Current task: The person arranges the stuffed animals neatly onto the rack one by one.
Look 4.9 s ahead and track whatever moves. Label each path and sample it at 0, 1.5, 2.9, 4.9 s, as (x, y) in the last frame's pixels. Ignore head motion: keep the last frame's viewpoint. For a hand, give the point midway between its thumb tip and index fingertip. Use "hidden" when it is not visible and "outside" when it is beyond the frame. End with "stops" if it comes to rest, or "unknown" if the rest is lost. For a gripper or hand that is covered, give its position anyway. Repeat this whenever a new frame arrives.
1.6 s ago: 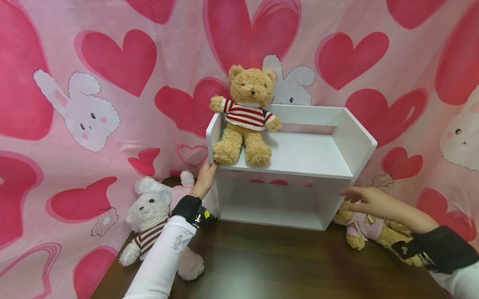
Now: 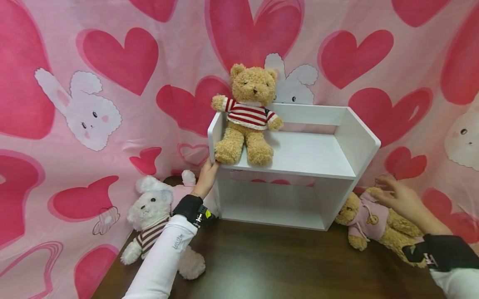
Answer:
tan teddy bear in pink hoodie: (373, 221) (373, 221) (369, 216) (380, 231)
right hand: (378, 189) (369, 204) (359, 213) (363, 226)

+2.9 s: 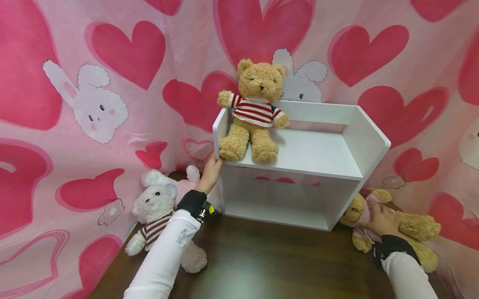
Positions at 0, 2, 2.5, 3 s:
tan teddy bear in pink hoodie: (376, 220) (386, 236) (391, 241) (392, 246)
right hand: (366, 214) (369, 228) (371, 234) (374, 239)

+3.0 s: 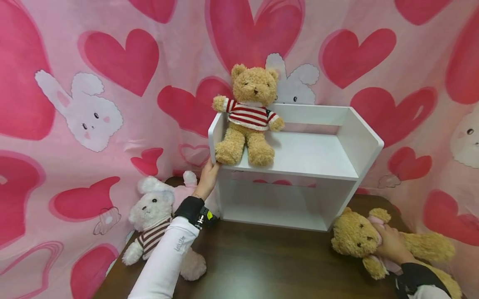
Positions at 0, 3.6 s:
tan teddy bear in pink hoodie: (389, 244) (347, 228)
right hand: (372, 238) (357, 221)

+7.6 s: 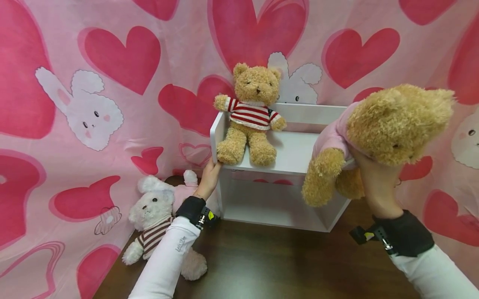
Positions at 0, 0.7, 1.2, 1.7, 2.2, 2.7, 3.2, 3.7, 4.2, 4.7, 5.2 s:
tan teddy bear in pink hoodie: (359, 143) (358, 132) (357, 122) (352, 119) (346, 121) (335, 122) (327, 124) (323, 123) (317, 120) stops
right hand: (370, 130) (369, 118) (366, 111) (359, 109) (355, 110) (337, 111) (324, 113) (324, 108) (324, 114) (323, 118) (326, 118)

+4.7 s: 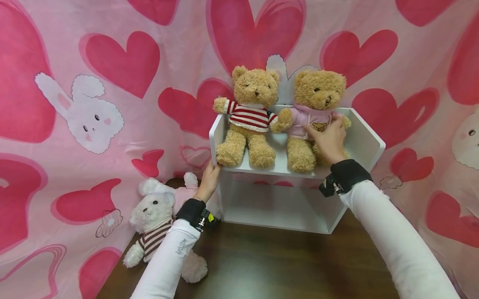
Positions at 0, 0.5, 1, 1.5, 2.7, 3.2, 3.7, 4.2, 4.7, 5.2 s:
right hand: (321, 119) (325, 120) (317, 136) (316, 151) (337, 187) (340, 197) (347, 197) (358, 189) (366, 182) (374, 181)

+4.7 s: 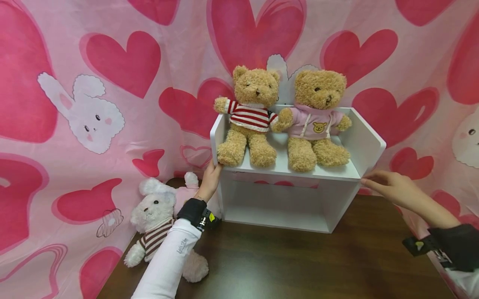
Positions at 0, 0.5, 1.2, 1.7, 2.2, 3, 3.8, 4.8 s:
right hand: (366, 182) (374, 180) (371, 176) (366, 171) stops

